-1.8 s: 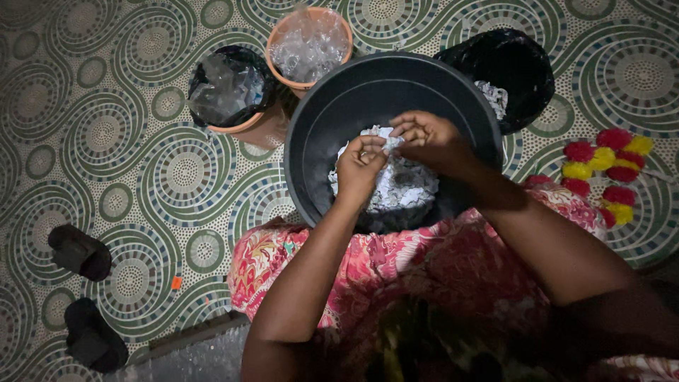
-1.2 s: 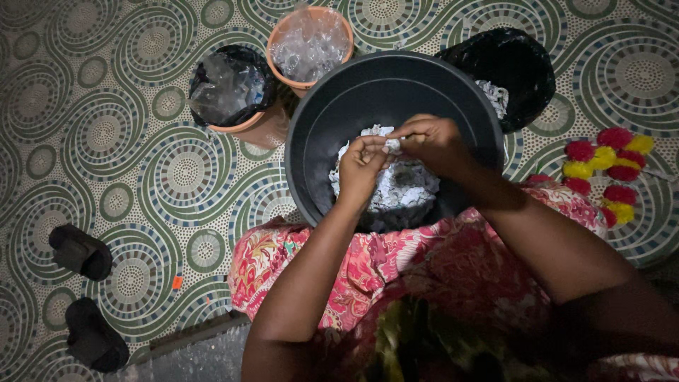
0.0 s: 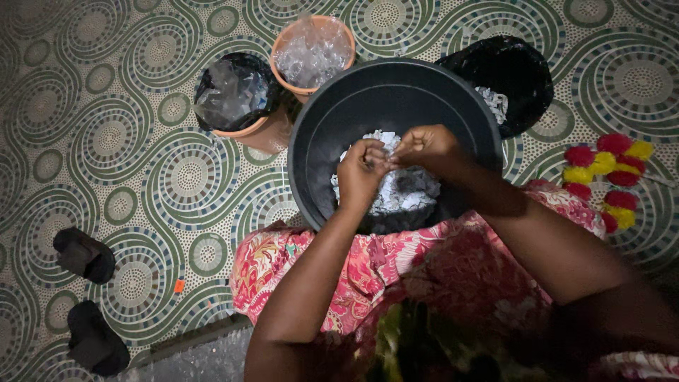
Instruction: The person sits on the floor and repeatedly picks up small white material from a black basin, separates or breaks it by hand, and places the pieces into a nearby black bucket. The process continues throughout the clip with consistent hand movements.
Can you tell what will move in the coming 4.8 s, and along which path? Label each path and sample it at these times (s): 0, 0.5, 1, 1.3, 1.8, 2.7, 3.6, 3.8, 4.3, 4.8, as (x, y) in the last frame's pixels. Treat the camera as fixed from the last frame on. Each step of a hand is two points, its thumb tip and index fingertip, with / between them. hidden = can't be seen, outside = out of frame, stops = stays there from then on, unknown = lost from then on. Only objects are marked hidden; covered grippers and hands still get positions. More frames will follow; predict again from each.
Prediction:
small white paper scrap: (389, 158) (390, 151) (387, 154) (387, 154) (479, 80) hidden hidden hidden hidden hidden
yellowish-white paper scrap: hidden hidden hidden hidden hidden hidden hidden (388, 162) (398, 147) (385, 142)
left hand: (390, 163)/(381, 146) (392, 162)/(392, 147) (381, 158)/(386, 147) (390, 162)/(389, 149) (384, 155)/(374, 141) (352, 139)/(359, 132) (376, 147)/(372, 140) (380, 154)/(374, 141) (390, 160)/(384, 150) (376, 150)/(366, 139)
right hand: (400, 155)/(399, 150) (400, 150)/(402, 135) (395, 143)/(389, 158) (394, 156)/(390, 164) (477, 79)/(473, 72) (396, 146)/(395, 139) (381, 193)/(376, 181) (396, 171)/(389, 154) (399, 151)/(396, 147) (408, 140)/(411, 132)

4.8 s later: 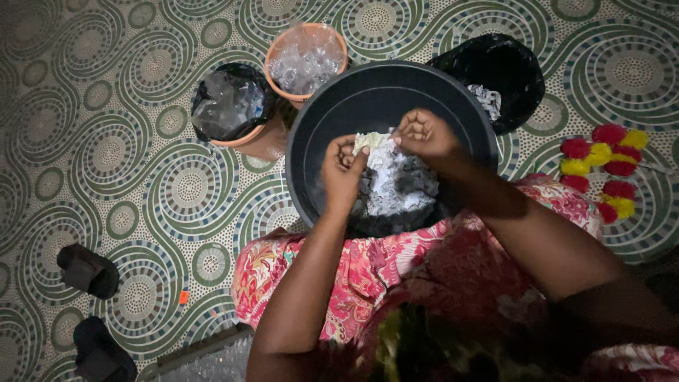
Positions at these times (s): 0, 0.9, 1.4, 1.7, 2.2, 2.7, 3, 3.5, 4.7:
yellowish-white paper scrap: (376, 142) (385, 136) (381, 147) (387, 150) (374, 160) (381, 158) (381, 164) (379, 157) (386, 140)
left hand: (367, 151)/(357, 140) (368, 149)/(361, 148) (379, 154)/(377, 140) (383, 158)/(385, 168) (375, 161)/(382, 158) (380, 161)/(388, 163) (373, 159)/(383, 159) (376, 159)/(383, 149) (384, 165)/(377, 139)
right hand: (398, 139)/(400, 131) (407, 127)/(398, 126) (389, 154)/(384, 143) (392, 150)/(398, 142) (388, 162)/(375, 154) (385, 155)/(382, 146) (384, 157)/(380, 155) (389, 148)/(389, 144) (389, 142)/(388, 139)

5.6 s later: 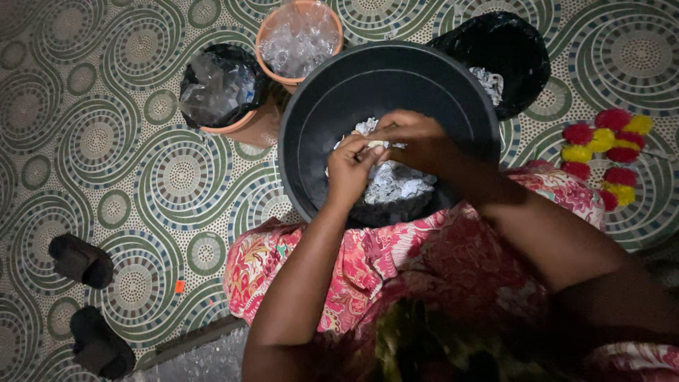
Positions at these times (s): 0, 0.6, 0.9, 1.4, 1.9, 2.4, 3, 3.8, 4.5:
yellowish-white paper scrap: (380, 144) (385, 148) (386, 149) (384, 152) (480, 45) hidden hidden hidden hidden
left hand: (381, 149)/(378, 141) (382, 151)/(390, 150) (387, 156)/(387, 151) (383, 152)/(381, 161) (383, 176)/(375, 174) (364, 126)/(310, 100) (387, 188)/(374, 177) (373, 155)/(372, 137) (372, 149)/(370, 140)
right hand: (381, 157)/(370, 136) (386, 147)/(380, 135) (389, 151)/(391, 145) (384, 163)/(383, 147) (470, 53)/(480, 29) (397, 147)/(392, 132) (374, 192)/(375, 184) (405, 133)/(403, 121) (387, 141)/(385, 141)

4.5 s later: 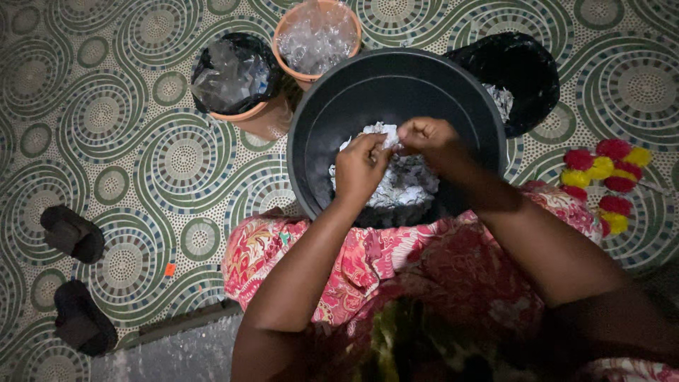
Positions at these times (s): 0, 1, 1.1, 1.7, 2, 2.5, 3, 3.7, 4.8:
crumpled white paper scrap: (390, 137) (398, 133) (396, 132) (392, 135) (395, 135) (392, 142) (398, 140) (489, 68) hidden
left hand: (386, 145)/(385, 135) (392, 146)/(389, 128) (390, 148)/(390, 127) (395, 143)/(387, 119) (397, 149)/(391, 118) (398, 152)/(394, 126) (392, 149)/(392, 139) (401, 151)/(391, 131) (377, 136)/(377, 119)
right hand: (400, 139)/(398, 139) (397, 140)/(395, 135) (403, 132)/(400, 126) (399, 140)/(393, 136) (401, 134)/(399, 129) (396, 145)/(394, 148) (403, 135)/(400, 134) (491, 71)/(495, 60) (388, 207)/(387, 203)

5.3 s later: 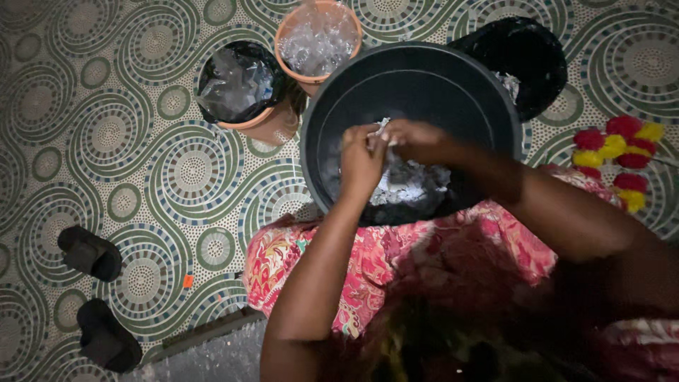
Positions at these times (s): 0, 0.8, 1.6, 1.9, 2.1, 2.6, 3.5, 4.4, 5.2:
ragged white paper scrap: (386, 136) (395, 135) (412, 127) (416, 132) (415, 133) (494, 55) hidden hidden hidden
left hand: (383, 137)/(377, 127) (383, 138)/(370, 133) (392, 149)/(391, 131) (394, 157)/(401, 136) (399, 160)/(406, 133) (405, 153)/(399, 137) (391, 150)/(372, 128) (363, 153)/(340, 135) (366, 127)/(370, 119)
right hand: (389, 150)/(385, 145) (415, 141)/(407, 134) (418, 125)/(409, 118) (420, 127)/(411, 127) (420, 132)/(410, 127) (502, 51)/(498, 41) (402, 151)/(391, 140) (516, 56)/(521, 12) (371, 210)/(360, 207)

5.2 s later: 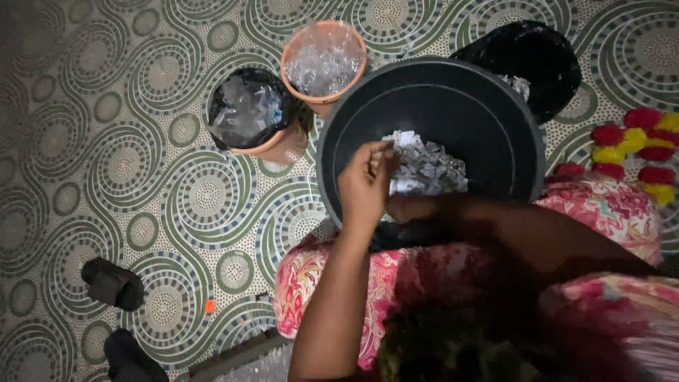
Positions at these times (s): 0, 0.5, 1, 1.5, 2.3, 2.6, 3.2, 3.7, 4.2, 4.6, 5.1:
flat white paper piece: hidden (395, 167) (405, 171) (404, 165) (401, 162) (379, 154) (405, 167) (437, 128) (428, 145) (428, 147) hidden
left hand: (384, 150)/(387, 142) (385, 159)/(376, 145) (404, 183)/(397, 161) (388, 159)/(398, 173) (392, 168)/(384, 157) (372, 161)/(367, 158) (390, 167)/(383, 154) (415, 178)/(385, 158) (443, 220)/(431, 200) (436, 227)/(428, 213) (435, 226)/(426, 212)
right hand: (390, 228)/(378, 224) (412, 165)/(407, 158) (425, 158)/(420, 149) (419, 166)/(415, 154) (405, 167)/(407, 159) (421, 121)/(413, 128) (412, 177)/(396, 161) (438, 125)/(424, 122) (424, 140)/(413, 144) (439, 156)/(413, 142) (418, 150)/(407, 160)

